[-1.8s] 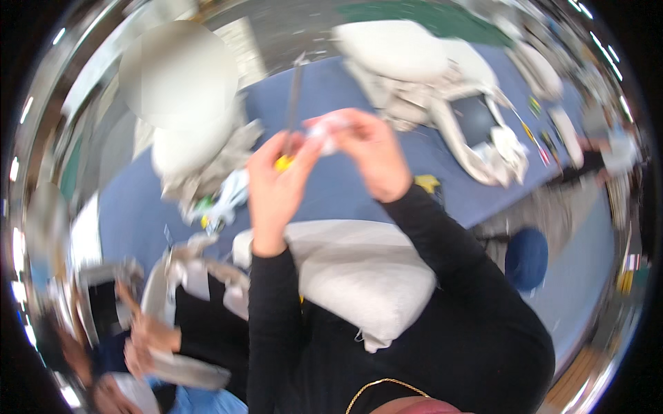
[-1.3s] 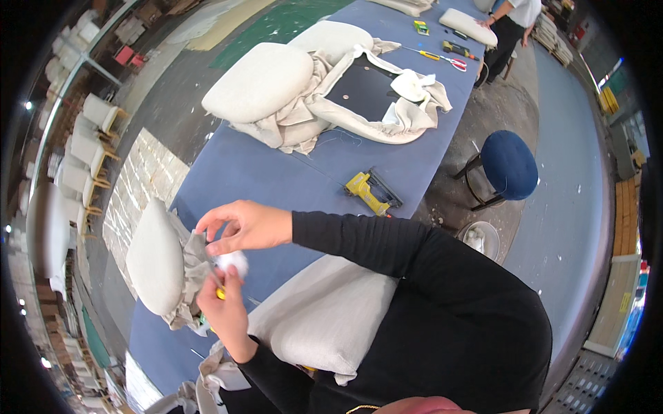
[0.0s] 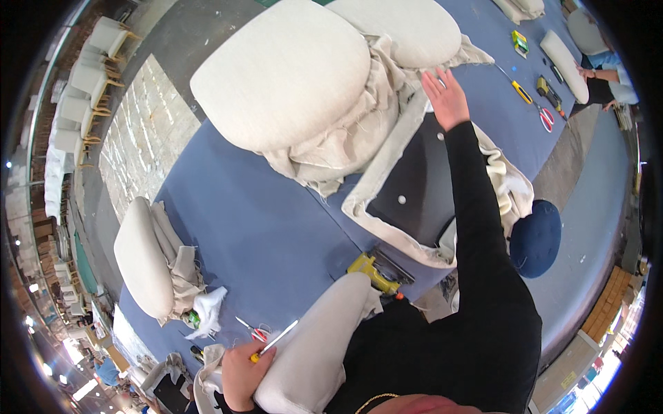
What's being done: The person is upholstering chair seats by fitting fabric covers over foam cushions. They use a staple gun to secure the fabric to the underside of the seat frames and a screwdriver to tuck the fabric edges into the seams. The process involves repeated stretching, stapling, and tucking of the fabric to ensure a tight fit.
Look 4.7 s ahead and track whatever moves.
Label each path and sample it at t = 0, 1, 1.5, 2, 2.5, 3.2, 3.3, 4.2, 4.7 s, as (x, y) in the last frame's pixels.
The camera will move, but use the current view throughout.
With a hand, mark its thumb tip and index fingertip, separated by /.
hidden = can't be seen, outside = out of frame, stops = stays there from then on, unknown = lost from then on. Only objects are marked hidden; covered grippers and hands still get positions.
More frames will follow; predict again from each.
beige upholstered chair seat: (316, 347) (307, 348) (313, 363) (310, 400) outside outside outside (327, 383) (307, 379)
beige upholstered chair seat: (406, 29) (463, 50) (480, 143) (447, 181) (442, 354) outside outside (222, 400) outside
yellow-handled screwdriver: (266, 348) (259, 352) (267, 369) (280, 388) outside outside outside (286, 384) (261, 378)
small tuft of white stuffing: hidden (261, 342) (261, 371) (263, 402) outside outside outside outside (260, 401)
left hand: (273, 351)/(265, 350) (266, 354)/(261, 353) (274, 366)/(262, 371) (287, 382)/(282, 379) (306, 407)/(305, 401) outside outside (290, 382)/(290, 376) (270, 375)/(270, 371)
right hand: (449, 73)/(435, 70) (533, 98)/(522, 87) (530, 192)/(539, 190) (484, 166)/(487, 135) (576, 191)/(614, 96) outside/(157, 411) outside/(160, 412) (221, 403)/(200, 406) (301, 413)/(268, 413)

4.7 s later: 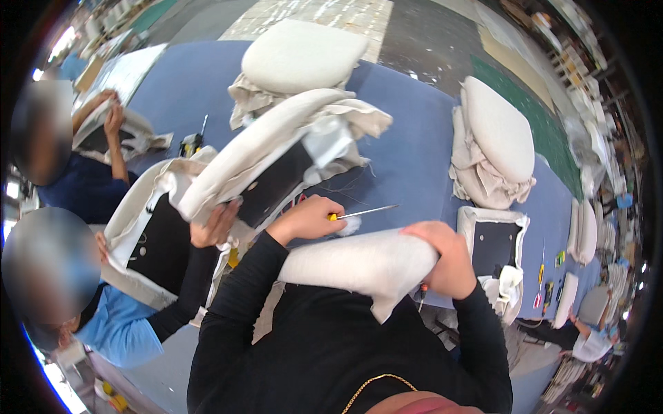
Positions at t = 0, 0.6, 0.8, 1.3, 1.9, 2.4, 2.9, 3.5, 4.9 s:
beige upholstered chair seat: (357, 264) (401, 163) (387, 159) stops
beige upholstered chair seat: (161, 238) (161, 238) (161, 238) (161, 238) (161, 238) (143, 290) (162, 129) (326, 205) (352, 209)
yellow-handled screwdriver: (352, 214) (394, 118) (392, 158) (382, 176) stops
small tuft of white stuffing: (349, 225) (387, 178) (393, 170) hidden hidden (397, 176) stops
yellow pneumatic staple gun: (423, 290) (423, 290) (423, 290) (423, 290) (423, 290) (423, 290) (423, 290) (423, 290) (341, 335)
left hand: (344, 223)/(334, 223) (387, 138)/(382, 137) (390, 174)/(387, 168) (301, 250)/(295, 243) (272, 312)/(270, 310) (270, 320)/(268, 317) (276, 305)/(274, 294) (304, 153)/(302, 129) (381, 218)/(370, 139)
right hand: (410, 267)/(406, 232) (437, 226)/(436, 218) (406, 217)/(399, 214) (199, 217)/(189, 211) (124, 284)/(111, 287) (115, 263)/(107, 265) (123, 130)/(108, 77) (325, 252)/(350, 206) (424, 251)/(419, 215)

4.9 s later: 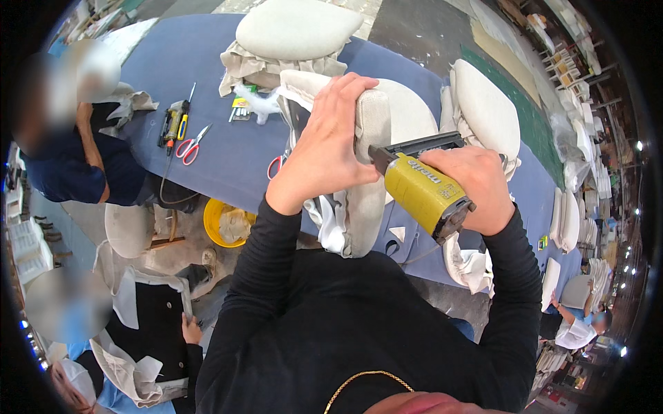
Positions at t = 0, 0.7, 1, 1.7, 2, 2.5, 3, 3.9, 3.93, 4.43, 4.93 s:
beige upholstered chair seat: (347, 166) (349, 150) (359, 146) (324, 169) (281, 178) (362, 185) (386, 182) (362, 158) (357, 156) (279, 201) (206, 245)
yellow pneumatic staple gun: (425, 186) (432, 204) (494, 209) (494, 209) (412, 212) (424, 203) (459, 246) (420, 232) (417, 230) (414, 225) (414, 225)
left hand: (384, 164)/(381, 80) (364, 142)/(329, 71) (376, 173)/(367, 120) (275, 187)/(239, 142) (264, 115)/(256, 96) (393, 188)/(407, 120) (410, 192)/(431, 135) (351, 198)/(341, 136) (345, 198)/(331, 139) (211, 261)/(188, 248) (269, 279)/(263, 281)
right hand: (428, 198)/(424, 160) (411, 223)/(426, 206) (425, 185)/(421, 177) (388, 154)/(395, 142) (396, 227)/(411, 217) (423, 207)/(426, 207) (447, 263)/(463, 237) (411, 243)/(428, 228) (408, 243)/(425, 228) (363, 175)/(362, 146) (266, 229)/(254, 194)

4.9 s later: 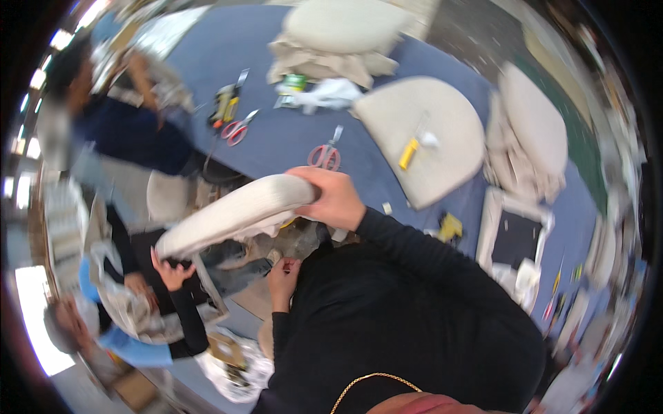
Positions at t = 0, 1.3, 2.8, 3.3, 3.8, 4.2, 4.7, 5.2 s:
beige upholstered chair seat: (423, 137) (423, 137) (430, 134) (456, 130) (444, 136) (413, 133) (401, 154) (418, 149)
beige upholstered chair seat: (238, 217) (223, 237) hidden hidden hidden hidden hidden hidden
left hand: (298, 261)/(292, 263) (335, 204)/(328, 199) (387, 104)/(371, 94) (377, 52)/(376, 67) (414, 89)/(407, 75) (436, 141)/(436, 126) (312, 110)/(314, 103) (298, 81)/(316, 71)
right hand: (297, 211)/(289, 175) (403, 154)/(403, 145) (457, 188)/(457, 191) (514, 171)/(506, 165) (507, 156)/(505, 136) (452, 136)/(463, 102) (451, 186)/(475, 158) (519, 205)/(536, 197)

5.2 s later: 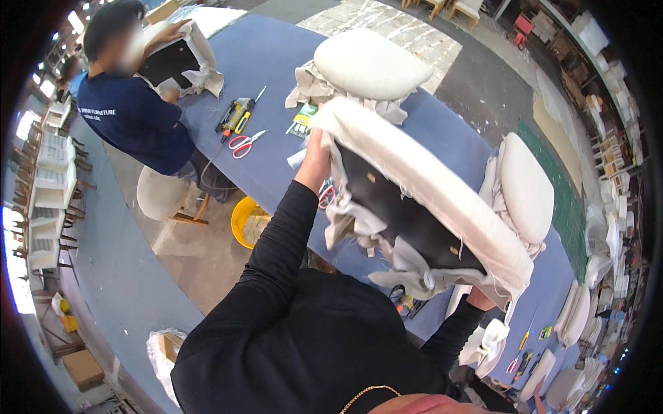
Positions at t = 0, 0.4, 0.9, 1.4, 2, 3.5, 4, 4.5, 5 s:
beige upholstered chair seat: (414, 202) (410, 194) (426, 206) (410, 237) (418, 252) (418, 235) (371, 250) (342, 279) (343, 267)
small tuft of white stuffing: (442, 271) (442, 271) (442, 271) (442, 271) (442, 271) (442, 271) (442, 271) (442, 271) (453, 235)
left hand: (321, 114)/(338, 109) (406, 139)/(403, 145) (424, 188)/(414, 169) (417, 236)/(446, 224) (417, 252)/(445, 223) (348, 223)/(348, 216) (342, 246)/(342, 238) (307, 178)/(309, 165) (280, 171)/(282, 167)
right hand: (497, 265)/(514, 259) (474, 250)/(483, 247) (443, 206)/(457, 198) (426, 251)/(449, 224) (408, 243)/(429, 228) (472, 222)/(500, 214) (402, 270)/(446, 232) (443, 222)/(437, 211) (449, 235)/(455, 230)

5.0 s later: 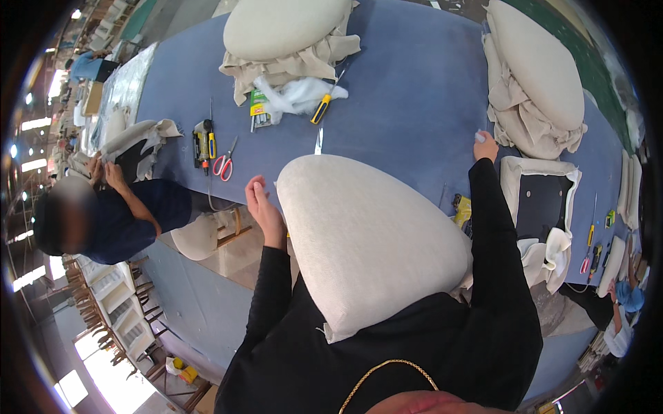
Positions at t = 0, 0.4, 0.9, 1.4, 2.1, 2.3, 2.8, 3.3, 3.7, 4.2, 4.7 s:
beige upholstered chair seat: (368, 238) (373, 234) (390, 209) (369, 219) (366, 208) (371, 209) (385, 179) (378, 255) (378, 255) (378, 255) (443, 204)
yellow-handled screwdriver: (327, 99) (327, 99) (327, 107) (294, 103) (274, 81) (284, 81) (263, 105) (358, 112) (434, 155) (422, 136) (405, 88)
small tuft of white stuffing: (480, 138) (452, 186) (472, 185) (460, 271) (448, 269) (441, 269) (473, 258) (437, 144) (430, 167) (426, 142) (455, 110)
long wad of white batting: (297, 96) (297, 96) (297, 96) (297, 96) (280, 92) stops
left hand: (257, 184)/(260, 175) (305, 164)/(309, 161) (325, 125)/(321, 118) (310, 102)/(311, 101) (279, 73)/(282, 72) (293, 76)/(291, 77) (279, 95)/(273, 89) (375, 134)/(365, 129) (427, 165)/(411, 151) (418, 146)/(410, 134) (437, 120)/(432, 106)
right hand: (476, 140)/(480, 132) (452, 177)/(455, 177) (476, 178)/(461, 190) (394, 302)/(436, 258) (377, 280)/(429, 252) (377, 298)/(423, 257) (405, 251)/(446, 215) (435, 154)/(423, 144) (414, 173)/(417, 167) (489, 258)/(480, 235) (494, 216)/(506, 211)

